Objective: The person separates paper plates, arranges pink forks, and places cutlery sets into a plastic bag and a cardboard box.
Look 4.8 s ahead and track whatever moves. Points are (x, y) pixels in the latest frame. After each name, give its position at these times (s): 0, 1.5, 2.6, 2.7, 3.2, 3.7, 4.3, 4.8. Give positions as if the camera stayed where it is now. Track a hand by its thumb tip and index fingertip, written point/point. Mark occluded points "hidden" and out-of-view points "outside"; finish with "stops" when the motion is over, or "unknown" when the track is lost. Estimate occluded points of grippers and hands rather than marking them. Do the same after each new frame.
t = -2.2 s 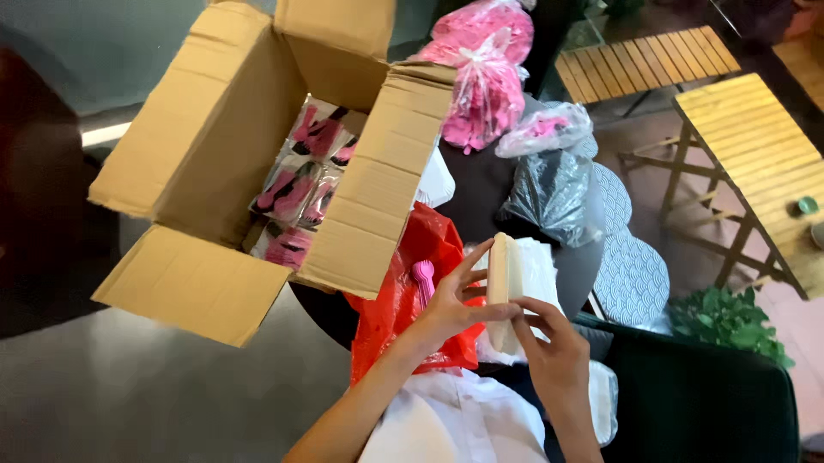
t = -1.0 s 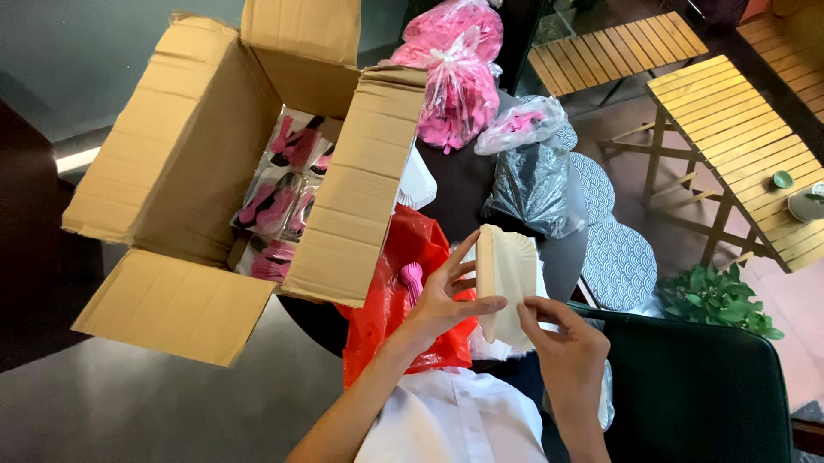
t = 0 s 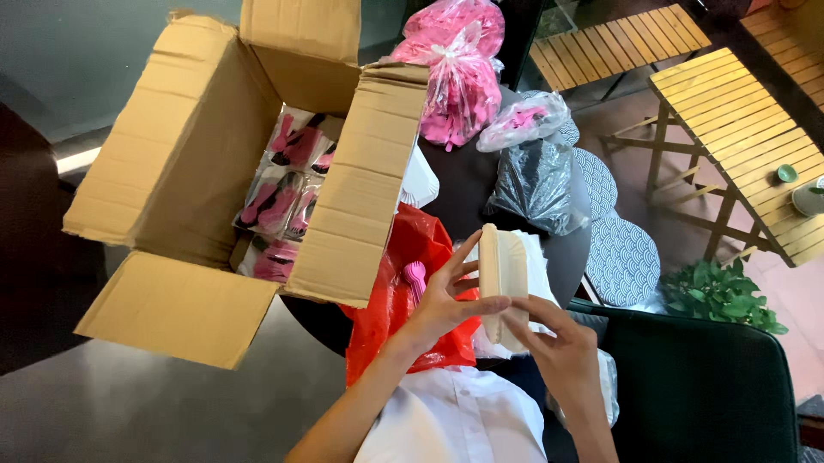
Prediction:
stack of white paper plates: (503, 284) (521, 288) (519, 287) (520, 288) (524, 289) (514, 287) (524, 292) (464, 291)
left hand: (501, 297)/(479, 230) (516, 303)/(491, 236) (511, 299)/(488, 236) (512, 299)/(489, 237) (519, 306)/(494, 234) (514, 302)/(487, 234) (517, 305)/(491, 236) (468, 278)/(472, 276)
right hand: (508, 321)/(510, 297) (529, 315)/(536, 305) (508, 322)/(520, 289) (512, 322)/(522, 289) (532, 323)/(532, 308) (518, 320)/(521, 294) (533, 317)/(544, 305) (480, 316)/(468, 312)

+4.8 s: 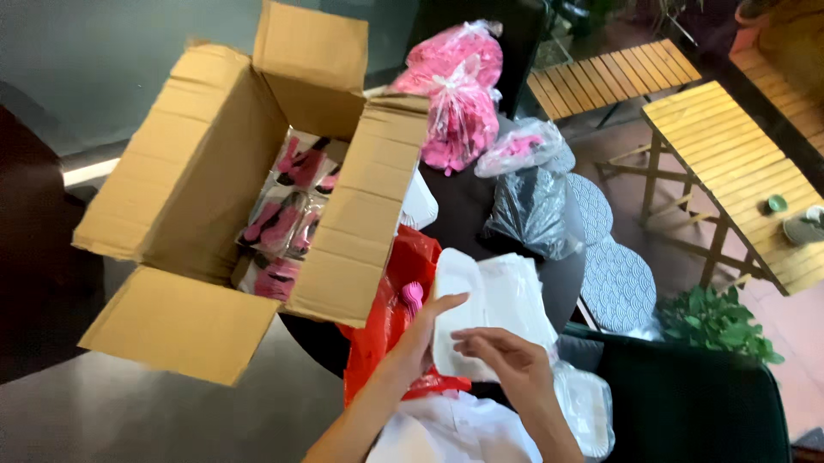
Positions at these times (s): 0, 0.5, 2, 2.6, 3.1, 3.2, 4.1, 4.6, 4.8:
stack of white paper plates: (461, 313) (400, 357) (470, 315) (459, 326) (455, 332) (459, 330) (441, 321) (412, 322) (413, 323)
left hand: (465, 299)/(469, 298) (409, 368)/(433, 354) (471, 278)/(469, 249) (478, 302)/(469, 261) (470, 308)/(460, 265) (472, 311)/(464, 265) (444, 280)/(445, 258) (413, 276)/(431, 302) (413, 275)/(423, 298)
right hand: (476, 337)/(464, 333) (412, 225)/(432, 191) (500, 341)/(488, 332) (486, 347)/(489, 324) (486, 355)/(483, 341) (496, 356)/(491, 343) (468, 323)/(455, 332) (415, 215)/(420, 185) (408, 211)/(417, 185)

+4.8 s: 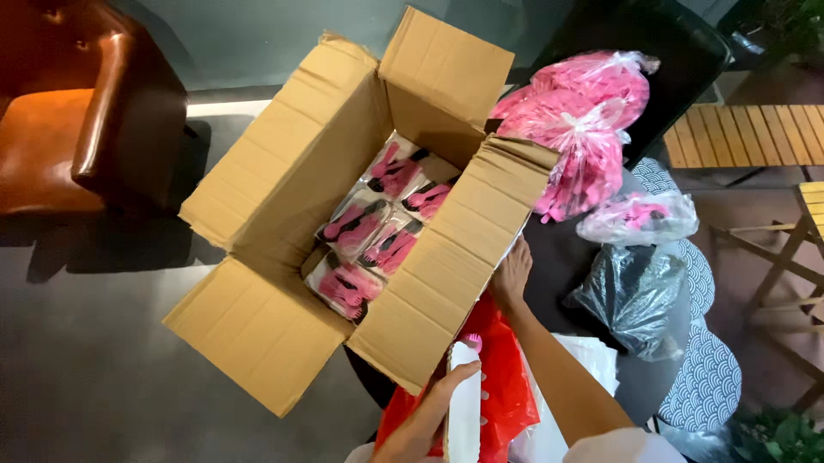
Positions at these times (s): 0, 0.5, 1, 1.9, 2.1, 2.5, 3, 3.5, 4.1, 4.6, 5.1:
stack of white paper plates: (463, 403) (476, 407) (468, 424) outside outside (508, 460) (490, 456) (484, 452) outside outside (523, 446)
single white paper plate: hidden (509, 248) (550, 269) (550, 458) (555, 456) (555, 405) (507, 254) (507, 255) (514, 256) stops
left hand: (479, 354)/(480, 372) (492, 363)/(470, 362) (485, 361)/(489, 363) (572, 441)/(562, 371) (568, 438)/(557, 366) (514, 381)/(511, 352) (475, 376)/(487, 352) (462, 387)/(500, 390) (547, 426)/(548, 375) (495, 407)/(516, 374) (505, 395)/(505, 391)
right hand: (487, 254)/(505, 228) (492, 245)/(502, 245) (564, 302)/(563, 283) outside/(563, 442) outside/(562, 449) (585, 430)/(588, 418) (523, 268)/(526, 263) (523, 249)/(535, 257) (556, 447)/(524, 438) (565, 433)/(593, 430) (584, 436)/(601, 437)

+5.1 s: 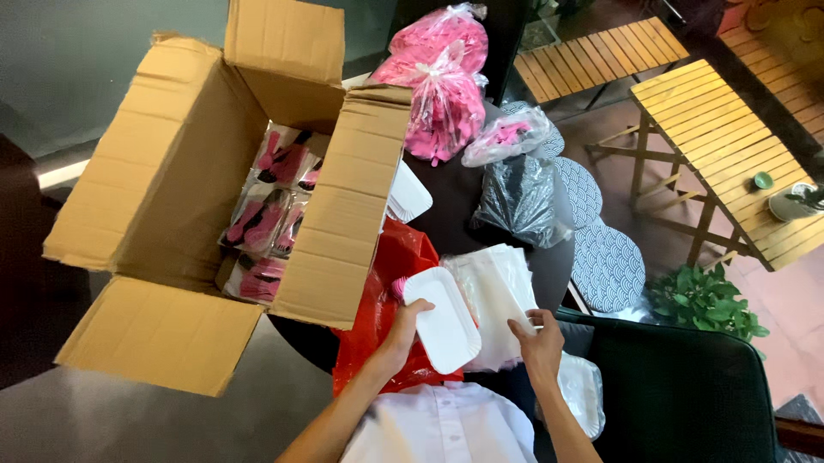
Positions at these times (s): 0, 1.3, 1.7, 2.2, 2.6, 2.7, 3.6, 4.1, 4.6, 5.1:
clear plastic sleeve bag: (502, 296) (519, 350) (484, 349) (462, 363) (462, 344) (464, 346) (480, 257) (468, 274) (496, 274) (506, 285)
left hand: (432, 305)/(434, 304) (500, 311)/(491, 276) (479, 297)/(495, 293) (492, 310)/(502, 297) (487, 300)/(498, 293) (488, 301)/(498, 293) (511, 328)/(506, 298) (480, 316)/(478, 321) (502, 338)/(497, 336) (480, 261)/(462, 248)
right hand: (511, 319)/(525, 316) (547, 314)/(545, 299) (475, 343)/(483, 306) (488, 331)/(492, 315) (490, 333)/(493, 313) (488, 329)/(491, 316) (518, 279)/(483, 274) (515, 297)/(478, 278) (456, 311)/(458, 326) (411, 305)/(407, 303)

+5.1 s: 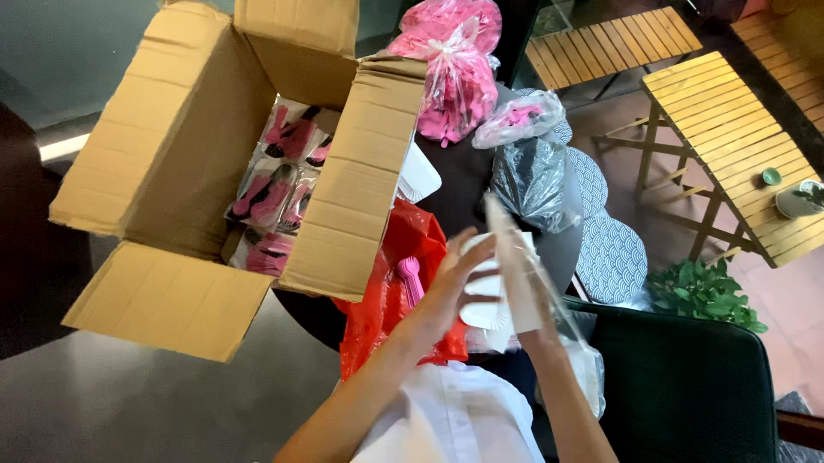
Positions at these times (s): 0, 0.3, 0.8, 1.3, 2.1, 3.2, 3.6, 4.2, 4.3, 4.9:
stack of white paper plates: (483, 286) (483, 286) (483, 286) (483, 286) (529, 322) (513, 365) (506, 383) (523, 366) (519, 364) (494, 342)
clear plastic sleeve bag: (518, 270) (481, 277) (462, 279) (425, 248) (400, 230) (424, 241) (424, 237) (426, 233) (424, 237) (452, 243)
left hand: (499, 241)/(477, 230) (471, 221)/(483, 243) (448, 240)/(485, 237) (425, 227)/(438, 204) (402, 217)/(411, 193) (406, 217)/(435, 187) (414, 211)/(440, 183) (417, 215)/(446, 183) (420, 219)/(448, 188) (450, 236)/(494, 215)
right hand: (421, 287)/(417, 285) (432, 312)/(423, 302) (476, 336)/(454, 313) (498, 322)/(512, 315) (545, 336)/(546, 330) (520, 337)/(517, 321) (523, 336)/(521, 321) (530, 334)/(527, 319) (528, 334)/(525, 319) (518, 329)/(517, 306)

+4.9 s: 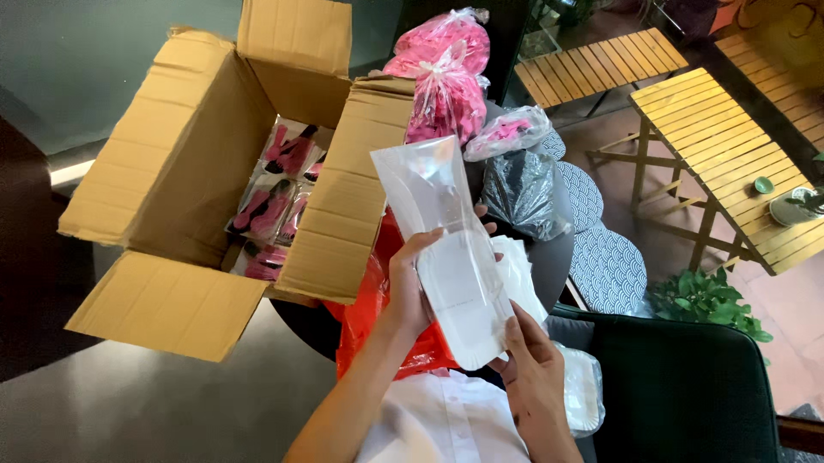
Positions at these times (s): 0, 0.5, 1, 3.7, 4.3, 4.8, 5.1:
stack of white paper plates: (463, 298) (477, 265) (491, 275) (482, 252) stops
clear plastic sleeve bag: (440, 238) (471, 252) (487, 266) stops
red plastic bag: (380, 315) (380, 315) (380, 315) (380, 315) (401, 282) (398, 292) (403, 288)
left hand: (436, 227)/(479, 209) (466, 244)/(515, 240) (494, 279)/(492, 257) (471, 307)/(489, 302) (403, 347)/(402, 345) (399, 324)/(393, 339) (403, 325)/(399, 335)
right hand: (508, 323)/(507, 303) (488, 330)/(526, 286) (506, 319)/(515, 295) unknown

